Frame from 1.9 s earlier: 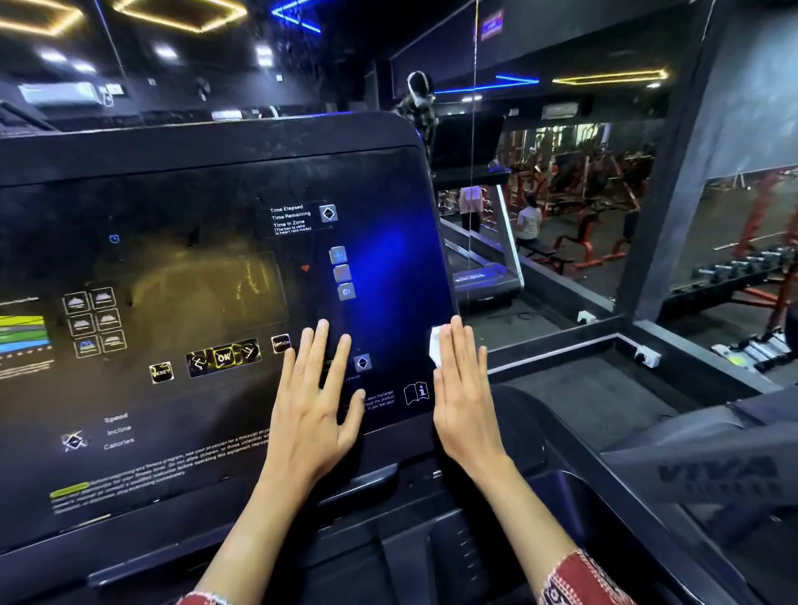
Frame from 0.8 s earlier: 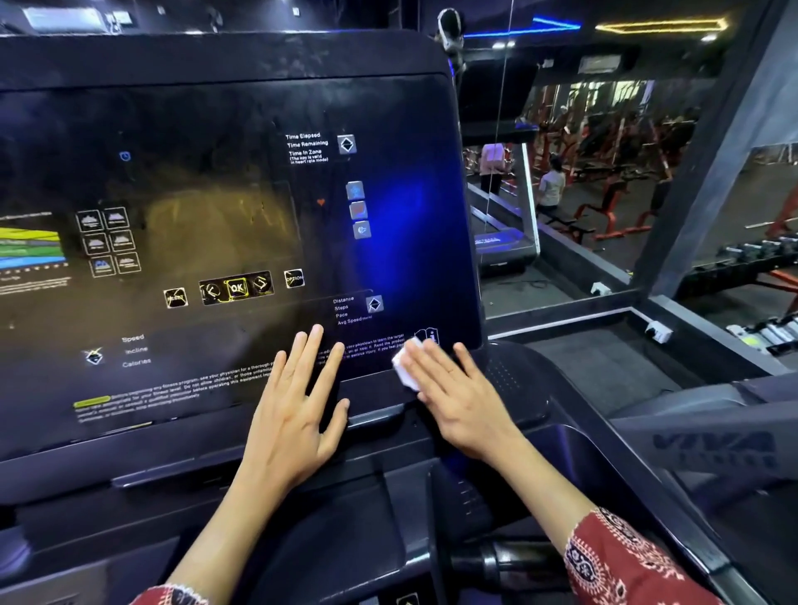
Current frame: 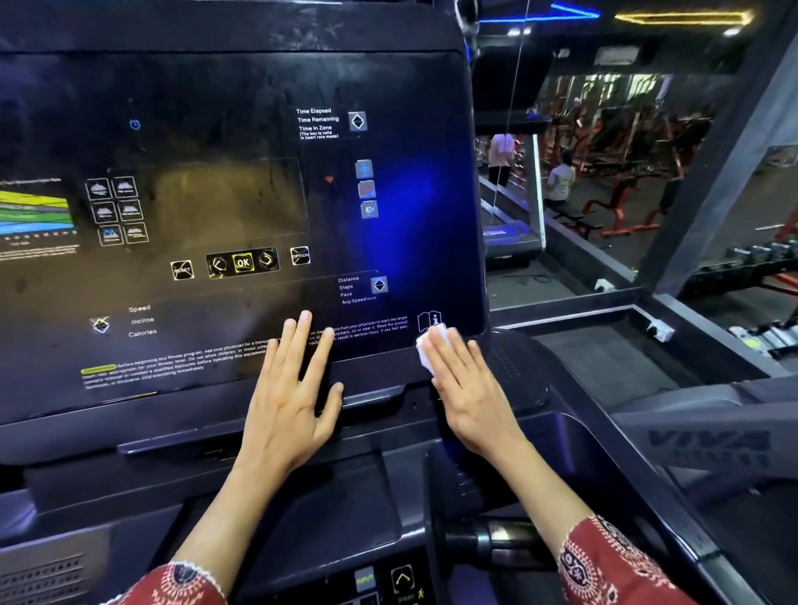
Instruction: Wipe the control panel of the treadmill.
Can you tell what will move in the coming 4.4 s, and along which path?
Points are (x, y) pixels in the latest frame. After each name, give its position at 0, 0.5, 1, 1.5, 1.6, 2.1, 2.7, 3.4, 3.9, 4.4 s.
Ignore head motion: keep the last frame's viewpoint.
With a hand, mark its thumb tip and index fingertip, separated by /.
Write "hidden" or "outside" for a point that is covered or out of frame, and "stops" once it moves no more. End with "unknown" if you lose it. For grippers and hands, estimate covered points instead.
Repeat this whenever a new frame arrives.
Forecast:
white folded wipe: (430, 347) (424, 325) (334, 378) (273, 373) (302, 337) (246, 320) (329, 269) (267, 166) (273, 79) (361, 175)
left hand: (334, 378)/(323, 326) (332, 379)/(321, 329) (286, 397)/(274, 346) (218, 400)/(205, 346) (217, 396)/(206, 343) (210, 358)/(195, 306) (217, 319)/(196, 267) (213, 225)/(185, 168) (218, 188)/(189, 129) (254, 188)/(231, 136)
right hand: (446, 368)/(434, 329) (427, 351)/(419, 313) (356, 392)/(326, 371) (314, 375)/(276, 347) (324, 367)/(286, 329) (276, 324)/(248, 289) (346, 274)/(346, 231) (277, 195)/(267, 150) (269, 109)/(271, 64) (375, 195)/(372, 146)

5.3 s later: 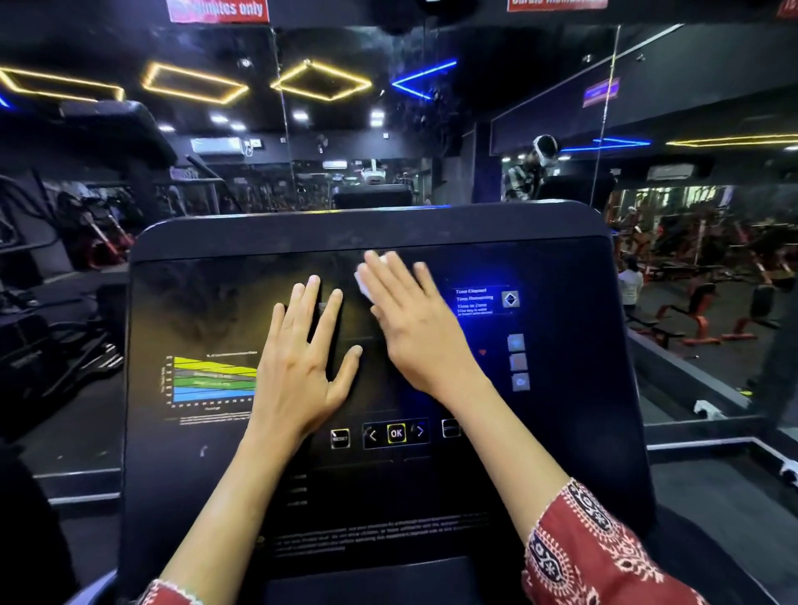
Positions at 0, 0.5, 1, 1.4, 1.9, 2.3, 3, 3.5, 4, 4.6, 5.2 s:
white folded wipe: (365, 282) (365, 297) (303, 252) (320, 324) (192, 307) (164, 265) (225, 374) (356, 386) (391, 456) (288, 466) (148, 440)
left hand: (349, 342)/(327, 291) (295, 359)/(272, 307) (247, 341)/(227, 290) (238, 363)/(220, 311) (181, 395)/(164, 339) (147, 419)/(129, 363) (151, 482)/(133, 423) (243, 488)/(233, 428) (293, 522)/(277, 462) (204, 565)/(187, 501) (145, 591)/(118, 531)
right hand: (396, 297)/(391, 259) (370, 328)/(369, 282) (305, 286)/(303, 244) (321, 358)/(331, 309) (209, 337)/(198, 291) (174, 295)/(172, 253) (224, 426)/(212, 374) (364, 421)/(367, 371) (387, 513)/(376, 456) (275, 526)/(269, 463) (162, 489)/(139, 439)

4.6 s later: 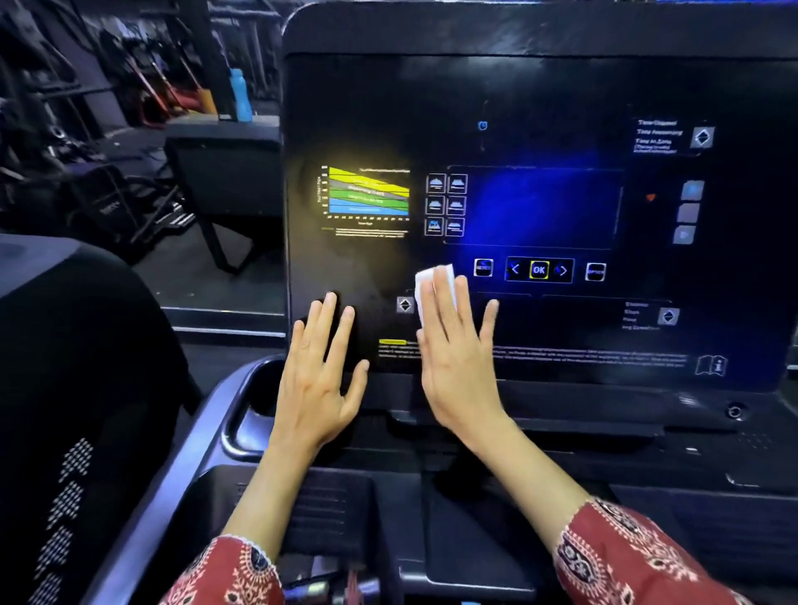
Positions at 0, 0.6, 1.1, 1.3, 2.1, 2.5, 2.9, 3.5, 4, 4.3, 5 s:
white folded wipe: (431, 287) (309, 246) (322, 361) (326, 327) (519, 358) (544, 354) (572, 355) (670, 355) (601, 412) (517, 423) (451, 559)
left hand: (358, 354)/(342, 304) (312, 366)/(287, 319) (304, 380)/(277, 333) (306, 383)/(279, 336) (394, 382)/(373, 333) (444, 377)/(429, 329) (500, 373)/(487, 322) (566, 386)/(558, 332) (557, 411)/(547, 359) (500, 440)/(493, 393) (422, 578)/(415, 523)
right hand: (418, 334)/(414, 282) (323, 290)/(302, 244) (353, 385)/(320, 352) (345, 363)/(321, 322) (537, 388)/(511, 350) (562, 388)/(545, 346) (589, 392)/(572, 347) (668, 385)/(674, 342) (644, 458)/(618, 408) (563, 455)/(522, 422) outside/(449, 563)

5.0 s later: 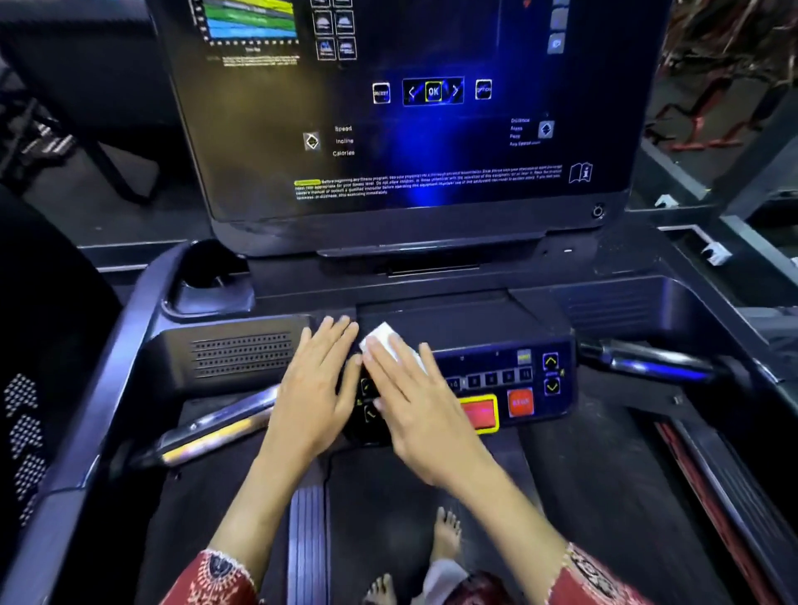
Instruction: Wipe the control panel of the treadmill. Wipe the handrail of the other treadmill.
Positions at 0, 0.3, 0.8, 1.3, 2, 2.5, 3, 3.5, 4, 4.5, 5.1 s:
white folded wipe: (380, 342) (436, 326) (377, 324) (473, 306) (491, 322) outside hidden hidden hidden hidden hidden
left hand: (358, 357)/(352, 330) (361, 362)/(354, 343) (358, 330)/(352, 308) (419, 323)/(399, 307) (465, 321)/(454, 312) outside unknown
right hand: (395, 386)/(380, 346) (429, 347)/(430, 338) (386, 329)/(383, 330) (468, 309)/(470, 309) (503, 320)/(492, 320) outside unknown

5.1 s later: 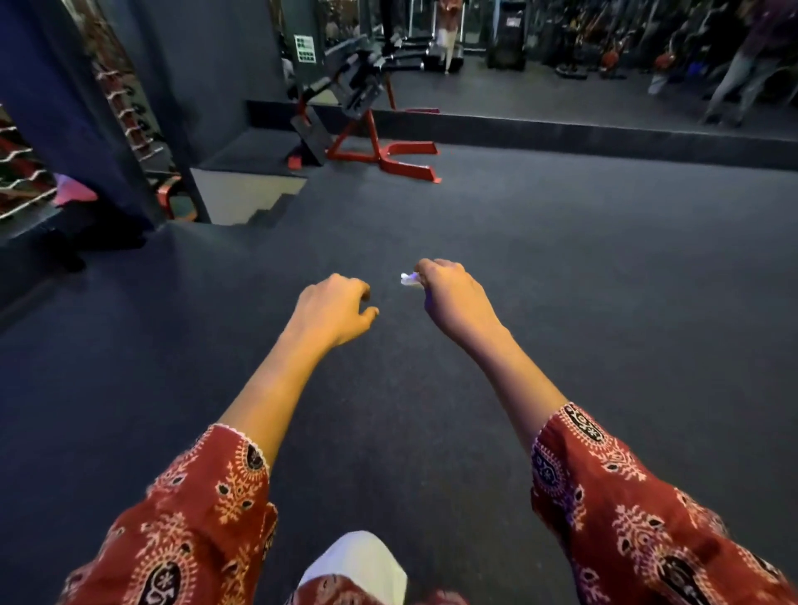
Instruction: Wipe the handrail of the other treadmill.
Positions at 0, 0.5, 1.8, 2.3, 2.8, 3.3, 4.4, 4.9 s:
white folded wipe: (411, 279) (315, 193) outside outside outside outside hidden hidden
left hand: (377, 304)/(367, 291) (293, 207)/(285, 204) outside outside outside outside unknown
right hand: (438, 280)/(428, 280) (332, 195)/(322, 190) outside outside outside outside unknown

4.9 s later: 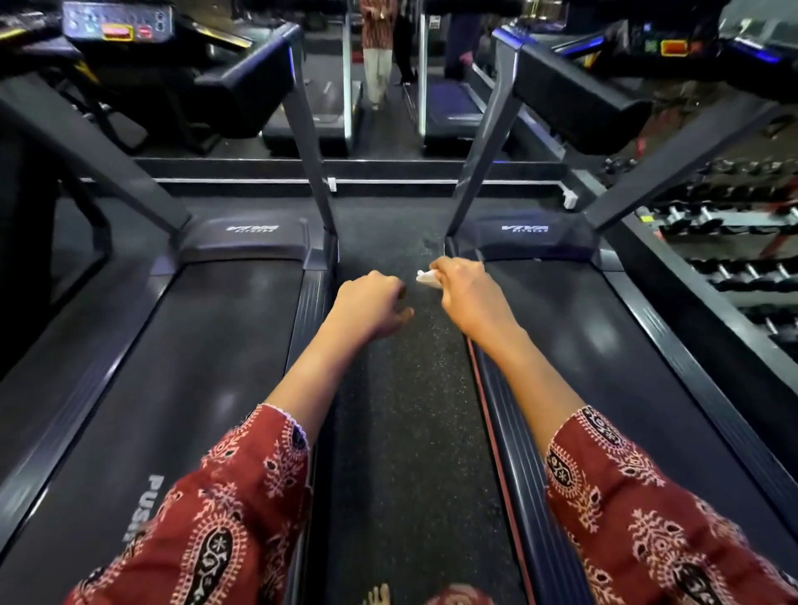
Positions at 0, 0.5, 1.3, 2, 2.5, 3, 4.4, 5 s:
white folded wipe: (429, 278) (408, 169) (400, 96) (441, 82) (472, 78) (490, 58) (531, 43) (527, 64)
left hand: (409, 302)/(393, 295) (395, 185)/(386, 184) (391, 104)/(388, 103) (434, 87)/(435, 87) (468, 80)/(473, 84) (484, 49)/(493, 50) (516, 52)/(527, 39) (514, 53)/(526, 39)
right hand: (445, 273)/(436, 267) (419, 167)/(414, 167) (407, 95)/(404, 95) (448, 81)/(447, 82) (470, 81)/(477, 75) (484, 58)/(492, 54) (519, 55)/(536, 41) (524, 83)/(524, 52)

